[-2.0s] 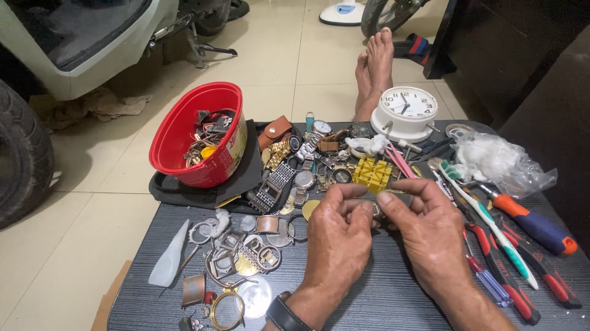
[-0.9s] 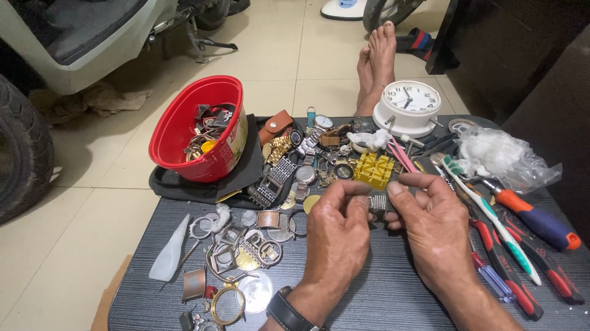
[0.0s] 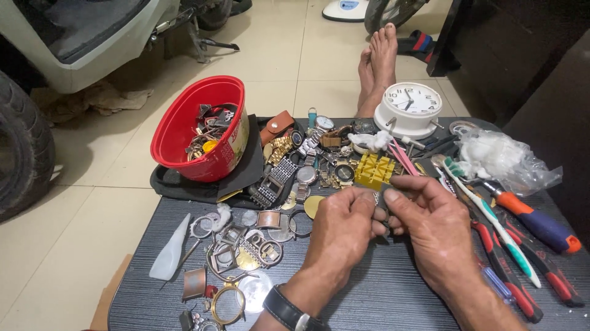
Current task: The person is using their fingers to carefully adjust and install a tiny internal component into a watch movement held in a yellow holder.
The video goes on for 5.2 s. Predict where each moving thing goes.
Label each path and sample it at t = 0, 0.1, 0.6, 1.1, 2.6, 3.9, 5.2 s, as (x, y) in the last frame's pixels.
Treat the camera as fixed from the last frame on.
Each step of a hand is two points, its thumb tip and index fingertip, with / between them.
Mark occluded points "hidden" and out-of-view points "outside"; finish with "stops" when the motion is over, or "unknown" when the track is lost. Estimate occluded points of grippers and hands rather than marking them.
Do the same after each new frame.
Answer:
silver metal link watch band: (379, 200) (382, 200) (379, 200) (374, 201) (372, 200) (368, 194) (363, 195)
left hand: (373, 201)/(383, 203) (375, 204)/(385, 207) (376, 200)/(383, 202) (366, 196)/(371, 206) (363, 192)/(363, 192) (360, 190)/(365, 190) (357, 192)/(360, 194)
right hand: (390, 199)/(391, 182) (391, 199)/(390, 186) (388, 204)/(389, 182) (383, 206)/(381, 188) (385, 203)/(384, 187) (378, 201)/(379, 185) (369, 204)/(370, 185)

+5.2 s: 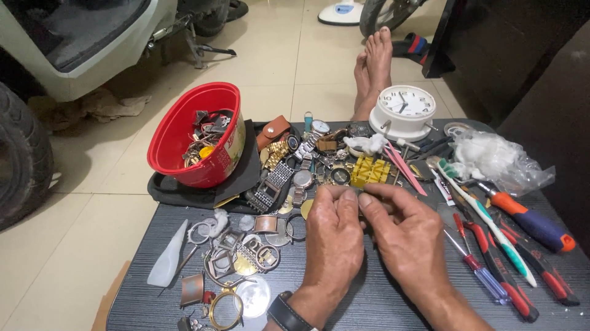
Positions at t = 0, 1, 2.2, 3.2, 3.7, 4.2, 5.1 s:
silver metal link watch band: (359, 199) (360, 202) (358, 201) (370, 206) (375, 204) (372, 201) (367, 198)
left hand: (352, 196)/(356, 198) (352, 196)/(359, 198) (349, 197)/(356, 199) (364, 205)/(367, 195) (380, 219)/(381, 195) (363, 202)/(374, 200) (365, 198)/(368, 201)
right hand: (364, 207)/(365, 188) (367, 207)/(371, 188) (362, 205)/(365, 192) (377, 202)/(383, 183) (390, 194)/(396, 180) (379, 201)/(382, 182) (371, 204)/(372, 187)

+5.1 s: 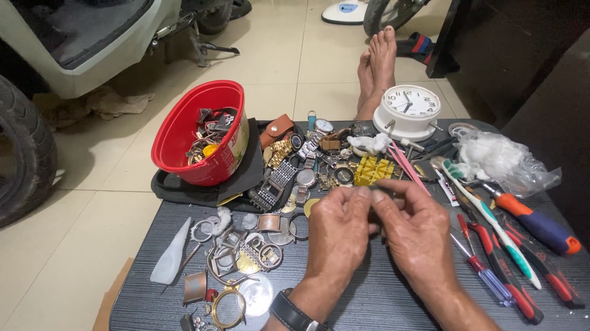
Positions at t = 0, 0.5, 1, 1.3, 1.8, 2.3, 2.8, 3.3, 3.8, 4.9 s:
left hand: (370, 195)/(373, 199) (365, 195)/(373, 199) (359, 194)/(368, 197) (357, 190)/(370, 200) (370, 199)/(374, 194) (370, 202)/(370, 193) (367, 204)/(371, 187) (362, 213)/(361, 176) (363, 208)/(365, 181) (361, 200)/(352, 181)

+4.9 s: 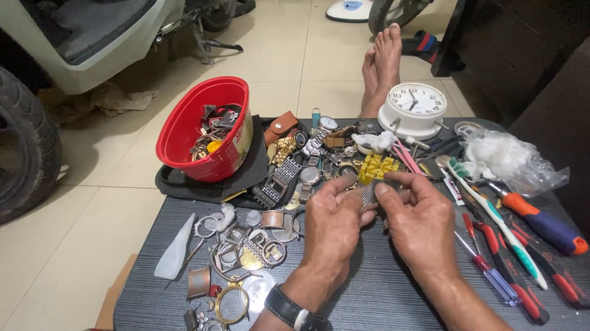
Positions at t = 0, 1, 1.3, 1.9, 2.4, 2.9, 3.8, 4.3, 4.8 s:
silver metal link watch band: (368, 194) (361, 200) (371, 198) (376, 197) (381, 207) (381, 202) (383, 208) (389, 203) (380, 206)
left hand: (362, 198)/(353, 178) (362, 195)/(358, 185) (362, 204)/(351, 172) (368, 212)/(368, 185) (369, 215)/(361, 176) (369, 211)/(354, 173) (372, 212)/(358, 175) (381, 213)/(366, 180) (374, 209)/(370, 198)
right hand: (380, 193)/(385, 178) (377, 202)/(381, 186) (383, 195)/(385, 180) (384, 199)/(387, 181) (382, 194)/(388, 174) (380, 200)/(388, 168) (385, 194)/(385, 183) (395, 185)/(398, 174) (384, 196)/(387, 177)

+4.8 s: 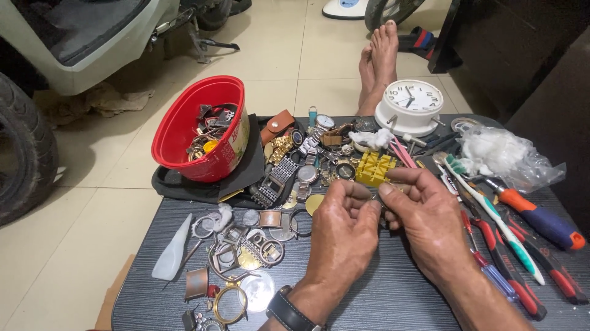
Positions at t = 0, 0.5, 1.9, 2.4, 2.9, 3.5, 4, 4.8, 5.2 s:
left hand: (375, 208)/(371, 197) (372, 211)/(370, 192) (370, 210)/(359, 178) (367, 210)/(353, 176) (372, 211)/(360, 176) (384, 212)/(378, 192) (371, 200)/(379, 209) (370, 210)/(388, 205) (374, 210)/(392, 209)
right hand: (385, 194)/(387, 175) (380, 195)/(384, 175) (381, 193)/(386, 173) (381, 192)/(392, 173) (393, 181)/(400, 172) (399, 180)/(403, 171) (383, 189)/(388, 175) (380, 193)/(389, 172) (386, 185)/(392, 173)

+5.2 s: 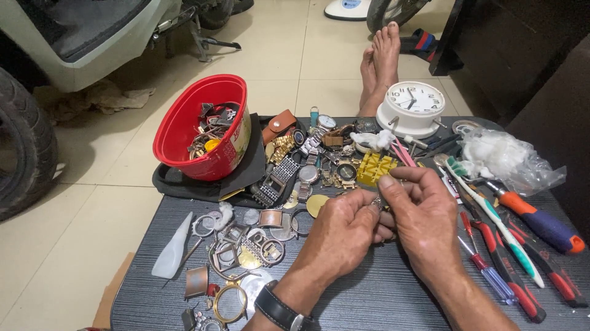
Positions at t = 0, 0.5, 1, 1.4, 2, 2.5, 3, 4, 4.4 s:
left hand: (374, 211)/(392, 210) (376, 212)/(385, 217) (377, 215)/(389, 216) (376, 206)/(385, 217) (371, 196)/(383, 210) (372, 199)/(378, 186) (377, 201)/(384, 212) (374, 197)/(382, 210) (377, 210)/(386, 219)
right hand: (386, 186)/(392, 174) (372, 193)/(378, 172) (384, 189)/(399, 170) (381, 195)/(392, 173) (385, 191)/(395, 173) (393, 183)/(397, 179) (401, 182)/(404, 174) (391, 188)/(397, 179) (393, 189)/(401, 177)

